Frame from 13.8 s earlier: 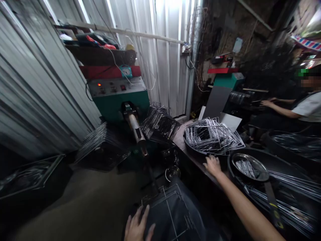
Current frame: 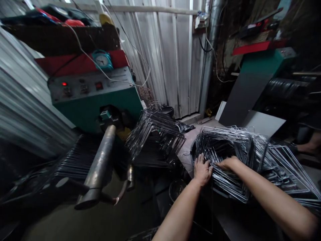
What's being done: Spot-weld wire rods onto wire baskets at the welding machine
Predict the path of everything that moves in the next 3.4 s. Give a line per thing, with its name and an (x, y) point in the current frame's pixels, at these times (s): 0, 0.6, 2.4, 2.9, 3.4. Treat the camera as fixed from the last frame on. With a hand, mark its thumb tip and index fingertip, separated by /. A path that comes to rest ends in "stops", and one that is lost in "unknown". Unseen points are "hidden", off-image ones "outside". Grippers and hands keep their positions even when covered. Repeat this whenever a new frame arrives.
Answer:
rectangular wire frame: (228, 175) (199, 200) outside outside outside
left hand: (213, 167)/(210, 159) (214, 170)/(212, 163) outside outside outside

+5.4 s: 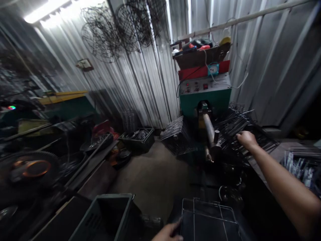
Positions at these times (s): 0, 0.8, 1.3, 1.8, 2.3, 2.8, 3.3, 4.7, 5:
wire basket base rack: (208, 221) (208, 221) (208, 221) (208, 221) outside outside outside outside outside
rectangular wire frame: hidden hidden (169, 165) (211, 239) outside outside outside hidden hidden
left hand: (184, 238)/(187, 220) (171, 136)/(172, 136) (161, 144)/(164, 137) (166, 206)/(170, 207) (179, 222)/(179, 209) (183, 225)/(178, 210) (169, 224)/(164, 206) (193, 239)/(195, 226) (166, 196)/(165, 190)

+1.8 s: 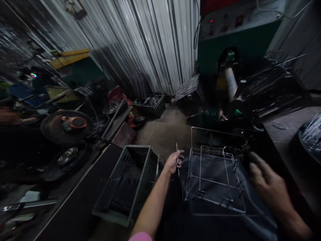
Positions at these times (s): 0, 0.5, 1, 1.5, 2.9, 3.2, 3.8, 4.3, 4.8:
wire basket base rack: (213, 178) (212, 177) (212, 176) (213, 178) (221, 180) (213, 179) stops
rectangular wire frame: (216, 171) (216, 178) (214, 177) (215, 178) hidden hidden hidden hidden hidden
wire grid panel: hidden hidden hidden hidden (201, 163) (200, 162) (212, 178) stops
left hand: (180, 149)/(184, 152) (191, 159)/(190, 154) (193, 162)/(190, 155) (183, 160)/(179, 151) (202, 168)/(204, 162) (181, 144)/(179, 141) (197, 158)/(194, 149) (194, 160)/(187, 150) (196, 188)/(192, 162)
right hand: (249, 168)/(247, 158) (241, 172)/(237, 163) (239, 174)/(235, 165) (245, 175)/(242, 166) (222, 157)/(220, 153) (222, 159)/(221, 154) (242, 189)/(239, 176) (239, 170)/(237, 161) (240, 186)/(238, 168)

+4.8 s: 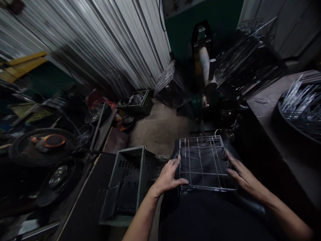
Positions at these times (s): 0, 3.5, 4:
wire basket base rack: (205, 165) (197, 157) (197, 157)
wire grid panel: (205, 163) (197, 156) (197, 156)

